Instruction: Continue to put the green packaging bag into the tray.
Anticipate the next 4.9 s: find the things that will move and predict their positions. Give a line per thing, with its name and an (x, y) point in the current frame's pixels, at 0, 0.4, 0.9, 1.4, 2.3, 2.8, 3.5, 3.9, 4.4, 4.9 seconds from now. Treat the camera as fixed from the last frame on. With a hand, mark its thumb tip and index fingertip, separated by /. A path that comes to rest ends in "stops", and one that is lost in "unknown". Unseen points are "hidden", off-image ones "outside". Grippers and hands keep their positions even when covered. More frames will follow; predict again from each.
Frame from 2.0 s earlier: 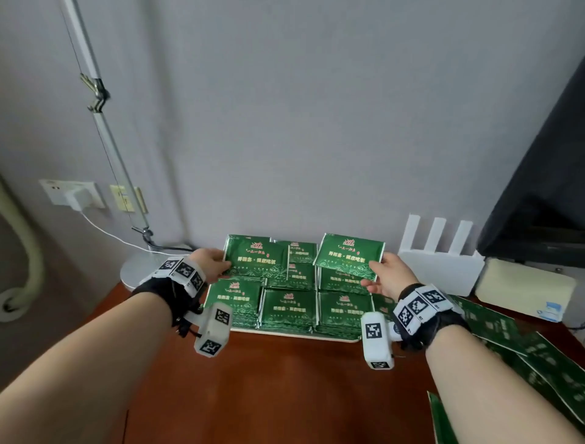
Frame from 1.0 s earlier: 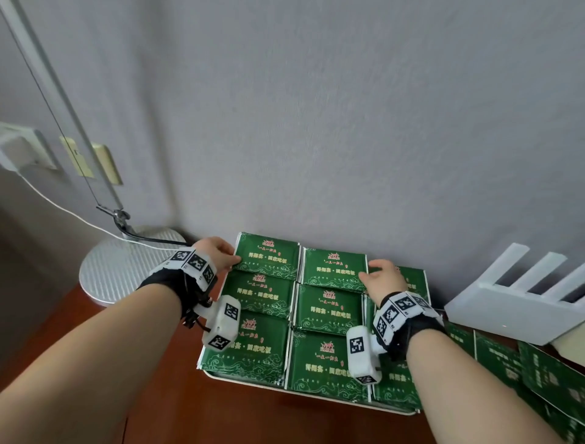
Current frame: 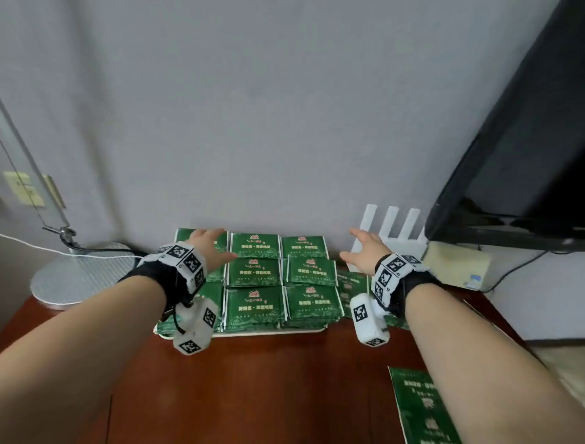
green packaging bag: (422, 407) (422, 407) (432, 418) (414, 401) (408, 403) (419, 394) (396, 397) (372, 364) (256, 294) (197, 254)
green packaging bag: hidden (506, 362) (510, 342) (497, 371) (487, 391) (486, 386) (464, 384) (463, 363) (376, 303) (323, 241)
left hand: (238, 255)/(222, 228) (356, 345)/(352, 333) outside/(439, 422) (435, 438)/(407, 390) (411, 431)/(389, 410) (419, 404)/(406, 380) (397, 415)/(382, 403) (369, 382)/(352, 370) (236, 308)/(227, 301) (169, 257)/(167, 255)
right hand: (341, 252)/(351, 229) (480, 340)/(485, 311) (505, 379)/(503, 350) (499, 402)/(488, 404) (504, 394)/(530, 407) (511, 394)/(493, 369) (488, 397)/(484, 396) (482, 372)/(479, 379) (397, 308)/(393, 307) (343, 242)/(343, 241)

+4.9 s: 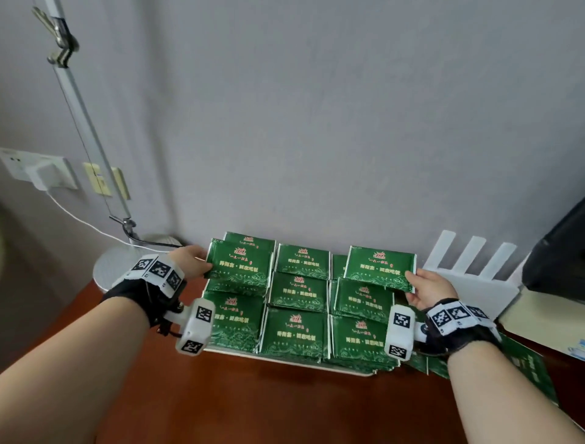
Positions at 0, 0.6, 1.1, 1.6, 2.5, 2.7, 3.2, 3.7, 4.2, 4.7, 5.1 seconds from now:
green packaging bag: (239, 263) (239, 277) stops
green packaging bag: (380, 267) (361, 265) stops
green packaging bag: outside outside outside outside outside outside outside (509, 429) (512, 438) outside outside
green packaging bag: (575, 432) (575, 432) (575, 432) (575, 432) (575, 432) (575, 432) (575, 432) (554, 430) outside outside outside
left hand: (210, 264)/(210, 260) (214, 279)/(212, 274) (214, 279)/(211, 276) (219, 268)/(207, 254) (483, 439)/(458, 392) outside/(503, 442) outside/(500, 410) (460, 416)/(427, 365) (456, 424)/(439, 416) (467, 443)/(442, 395) (453, 442)/(442, 417)
right hand: (405, 272)/(405, 270) (386, 264)/(388, 262) (385, 269)/(385, 266) (397, 276)/(399, 269) outside outside outside/(548, 442) (550, 433)/(555, 401) outside outside outside

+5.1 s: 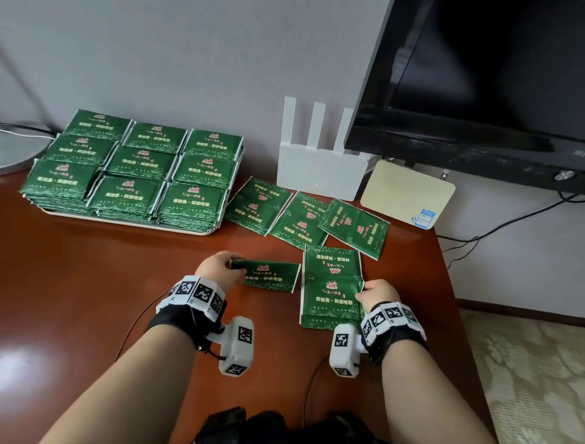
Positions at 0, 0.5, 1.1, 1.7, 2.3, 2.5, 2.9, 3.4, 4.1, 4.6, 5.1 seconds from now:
green packaging bag: (265, 275) (271, 267) (263, 266) (249, 254) (118, 206) (105, 196) (124, 188) (128, 191) (122, 191) stops
green packaging bag: (332, 286) (339, 282) (345, 269) (350, 257) (225, 225) (202, 213) (193, 199) stops
green packaging bag: (324, 322) (324, 322) (324, 322) (324, 322) (324, 322) (324, 322) (324, 322) (324, 322) (324, 322) (324, 322) (323, 282)
left hand: (241, 272)/(244, 258) (248, 264)/(247, 259) (237, 266)/(237, 258) (222, 264)/(220, 259) (70, 209)/(71, 195) (57, 195)/(60, 183) (85, 184)/(85, 174) (85, 186)/(89, 164) (86, 187)/(78, 163) (131, 200)/(140, 174) (273, 255)/(281, 237)
right hand: (358, 295)/(356, 294) (357, 280)/(359, 280) (364, 275)/(370, 269) (361, 275)/(359, 273) (230, 233)/(232, 235) (205, 217)/(218, 211) (205, 201)/(214, 191) (206, 203)/(205, 204) (214, 204)/(212, 206) (264, 237)/(272, 230) (340, 287)/(351, 275)

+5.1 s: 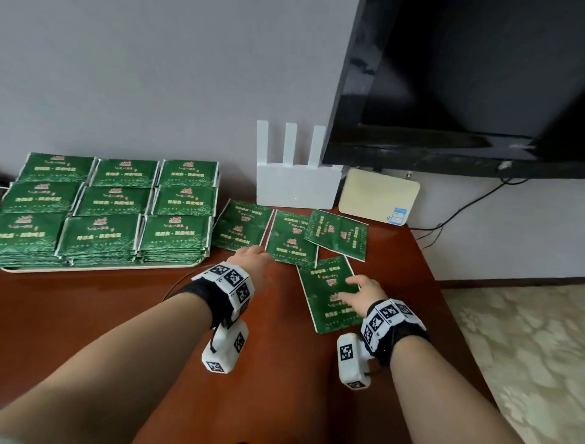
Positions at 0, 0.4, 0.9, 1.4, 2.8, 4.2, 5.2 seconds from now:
green packaging bag: (292, 238) (296, 236) (297, 268) (288, 271) (287, 260) (247, 269) (30, 228)
green packaging bag: (330, 293) (330, 291) (343, 289) (349, 290) (308, 263) (313, 248) (106, 230)
left hand: (272, 275)/(275, 255) (299, 266)/(297, 242) (284, 276)/(277, 263) (266, 279)/(267, 274) (283, 267)/(273, 245) (210, 272)/(212, 273) outside
right hand: (339, 293)/(346, 280) (340, 289)/(356, 266) (355, 286)/(369, 278) (366, 287)/(363, 278) (322, 258)/(322, 253) (328, 259)/(326, 260) (124, 229)/(121, 226)

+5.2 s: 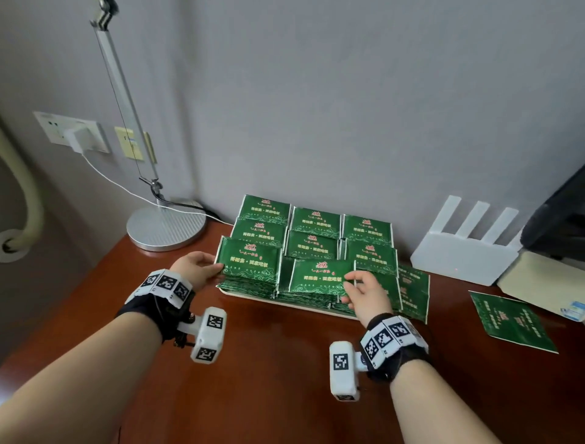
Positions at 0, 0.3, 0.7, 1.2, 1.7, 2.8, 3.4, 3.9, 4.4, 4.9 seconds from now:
green packaging bag: (322, 276) (312, 277) stops
green packaging bag: (413, 291) (413, 291) (413, 291) (413, 291) (413, 291) (413, 291) (438, 308) (448, 345) (446, 344) (449, 360)
green packaging bag: (512, 321) (512, 321) (512, 321) (512, 321) (512, 321) (512, 321) (500, 317) (508, 363) (495, 366) (505, 359)
left hand: (222, 266)/(219, 263) (223, 267)/(216, 266) (226, 268)/(220, 267) (224, 264)/(219, 264) (232, 259)/(215, 252) (469, 340)/(442, 306) (451, 325)/(443, 322) (449, 346)/(446, 348) (438, 344)/(419, 313) (445, 349)/(421, 322)
right hand: (347, 281)/(344, 277) (328, 287)/(329, 279) (326, 283)/(330, 275) (319, 287)/(330, 277) (328, 292)/(345, 272) (549, 360)/(554, 336) (497, 337)/(496, 323) (524, 381)/(537, 386) (531, 377)/(533, 357) (543, 371)/(539, 332)

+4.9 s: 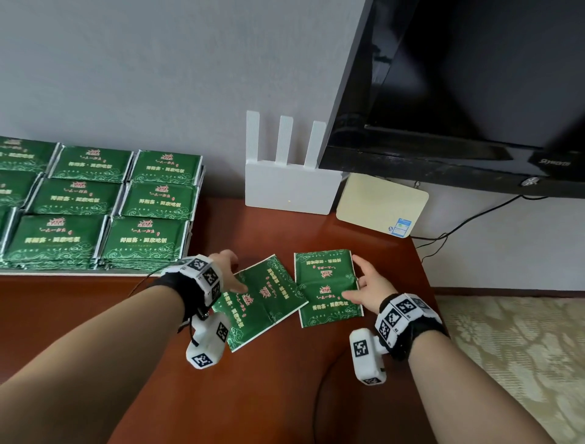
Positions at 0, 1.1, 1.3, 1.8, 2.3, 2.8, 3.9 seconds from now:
green packaging bag: (259, 300) (269, 267) (272, 267) (276, 268) (262, 257) (93, 225) outside
green packaging bag: (327, 287) (344, 273) (343, 276) (345, 267) (354, 254) (223, 236) (93, 195)
left hand: (247, 292)/(234, 266) (244, 266)/(244, 254) (248, 275)/(249, 264) (247, 277)/(252, 266) (230, 262)/(232, 252) (20, 240)/(34, 224) outside
right hand: (343, 295)/(352, 256) (359, 286)/(359, 283) (358, 290)/(358, 285) (356, 285)/(356, 280) (369, 279)/(366, 270) (238, 261)/(239, 252) (93, 192)/(118, 196)

